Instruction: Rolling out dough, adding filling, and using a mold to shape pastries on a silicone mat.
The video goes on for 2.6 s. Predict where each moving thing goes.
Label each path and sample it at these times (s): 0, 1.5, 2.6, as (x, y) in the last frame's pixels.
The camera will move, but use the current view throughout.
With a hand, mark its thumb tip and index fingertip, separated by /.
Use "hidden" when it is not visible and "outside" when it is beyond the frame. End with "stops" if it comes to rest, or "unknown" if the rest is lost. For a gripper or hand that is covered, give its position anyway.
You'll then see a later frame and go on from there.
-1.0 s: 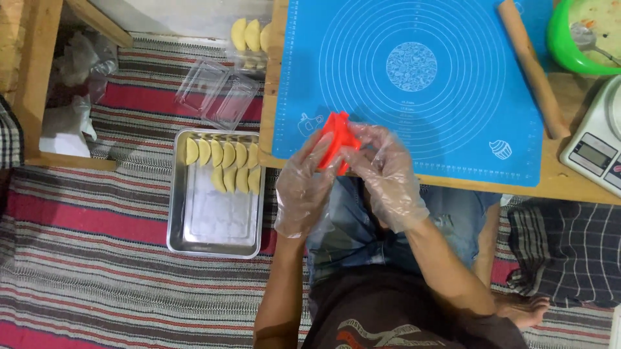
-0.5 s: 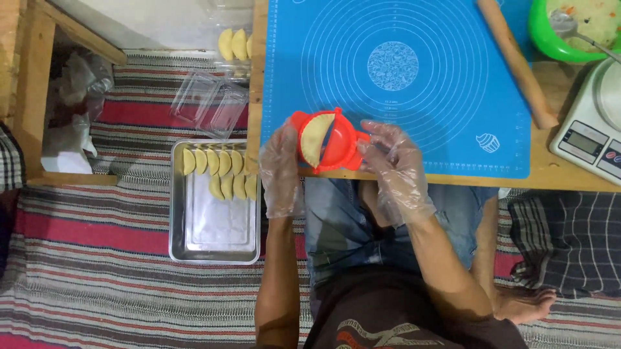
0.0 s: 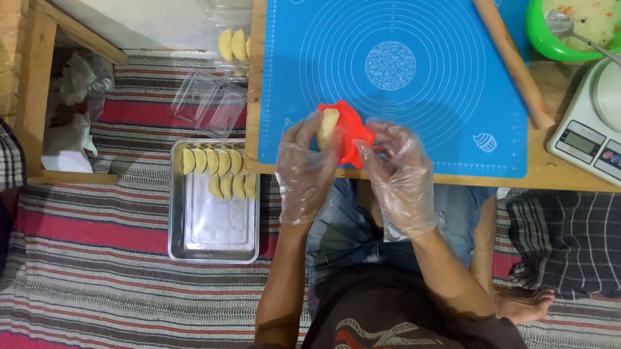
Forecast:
red plastic dumpling mold: (346, 133) (360, 107) (358, 109)
half-moon pastry: (327, 127) (201, 184) (195, 188)
left hand: (343, 131)/(321, 114) (213, 189)/(206, 191) (179, 190)/(177, 183)
right hand: (357, 142)/(374, 122) (392, 91)/(401, 87) (385, 94)/(394, 93)

